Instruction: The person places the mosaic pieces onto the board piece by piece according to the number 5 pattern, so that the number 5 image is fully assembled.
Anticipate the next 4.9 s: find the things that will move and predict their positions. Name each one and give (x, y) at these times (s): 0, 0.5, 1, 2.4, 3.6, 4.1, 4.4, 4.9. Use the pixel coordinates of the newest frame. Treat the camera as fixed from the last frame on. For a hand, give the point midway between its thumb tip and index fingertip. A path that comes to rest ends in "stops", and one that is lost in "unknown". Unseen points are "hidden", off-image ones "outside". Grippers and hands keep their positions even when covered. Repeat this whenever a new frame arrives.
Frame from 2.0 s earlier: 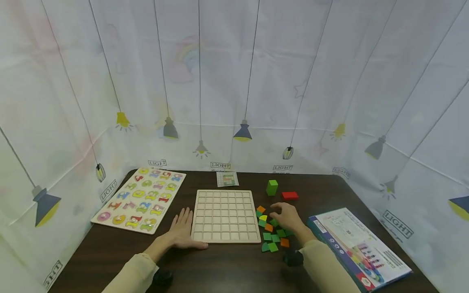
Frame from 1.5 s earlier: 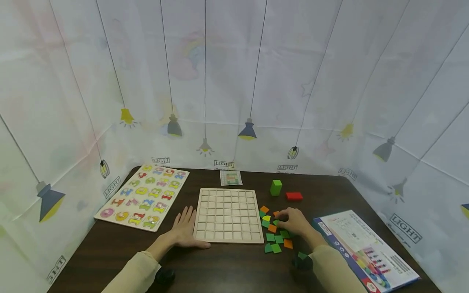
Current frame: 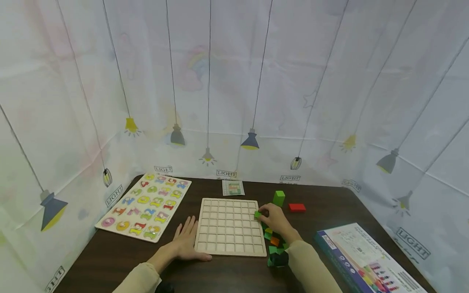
light green square tile: (257, 215) (246, 210) stops
light green square tile: hidden hidden hidden (290, 238) (287, 234) (278, 218) (265, 212) (246, 207)
right hand: (265, 213) (254, 208) (252, 207) (293, 228) (293, 232) (285, 217) (272, 210) (254, 205)

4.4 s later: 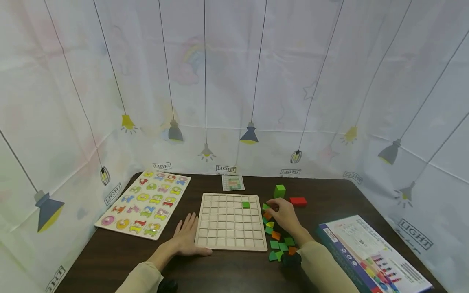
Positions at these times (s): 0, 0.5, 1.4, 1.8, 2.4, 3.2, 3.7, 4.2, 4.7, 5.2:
light green square tile: (265, 207) (247, 203) (238, 205) stops
light green square tile: (289, 241) (289, 241) (289, 241) (289, 241) (289, 241) (289, 241) (289, 241) (288, 239) (288, 238) (278, 223)
right hand: (273, 205) (255, 201) (245, 202) (246, 202) (264, 200) (293, 224) (295, 234) (294, 234) (294, 233) (286, 220)

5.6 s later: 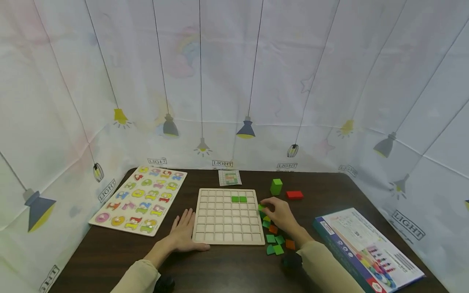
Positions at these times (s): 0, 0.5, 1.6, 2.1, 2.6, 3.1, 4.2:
light green square tile: (261, 208) (240, 198) (227, 198) stops
right hand: (269, 204) (249, 195) (234, 195) (234, 194) (245, 196) (274, 207) (298, 226)

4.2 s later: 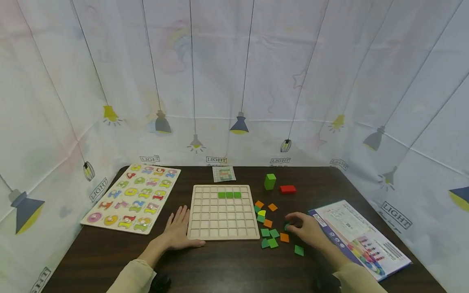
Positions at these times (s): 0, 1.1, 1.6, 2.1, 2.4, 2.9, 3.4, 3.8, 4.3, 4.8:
dark green cut-corner tile: (287, 227) (271, 213) (245, 204) (225, 195) (218, 194) (215, 195) stops
right hand: (292, 220) (278, 208) (252, 198) (232, 191) (226, 190) (222, 191) (221, 191) (226, 190) (241, 189) (264, 196)

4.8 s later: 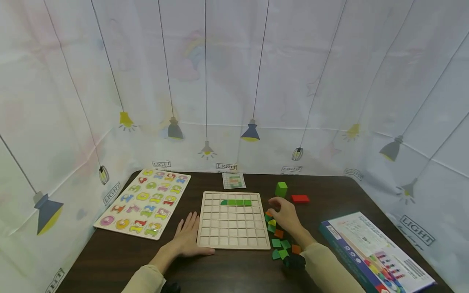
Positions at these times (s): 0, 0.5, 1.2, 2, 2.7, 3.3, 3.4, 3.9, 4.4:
orange square tile: (284, 216) (284, 216) (284, 216) (284, 214) (254, 208) (230, 208) (227, 208) (224, 209) (224, 209)
right hand: (275, 204) (294, 211) (294, 214) (292, 209) (263, 203) (239, 202) (237, 202) stops

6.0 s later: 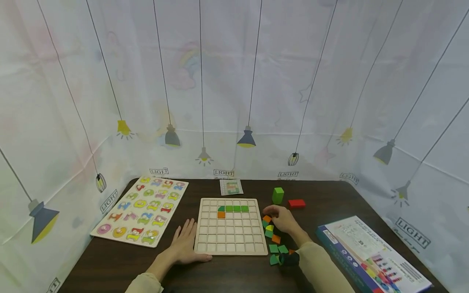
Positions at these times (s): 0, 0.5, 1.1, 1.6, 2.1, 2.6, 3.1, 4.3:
orange square tile: (267, 219) (268, 217) (263, 214) (245, 215) (225, 219) (221, 220) stops
right hand: (275, 212) (275, 213) (270, 210) (253, 211) (234, 215) (229, 216) (229, 216) (273, 218)

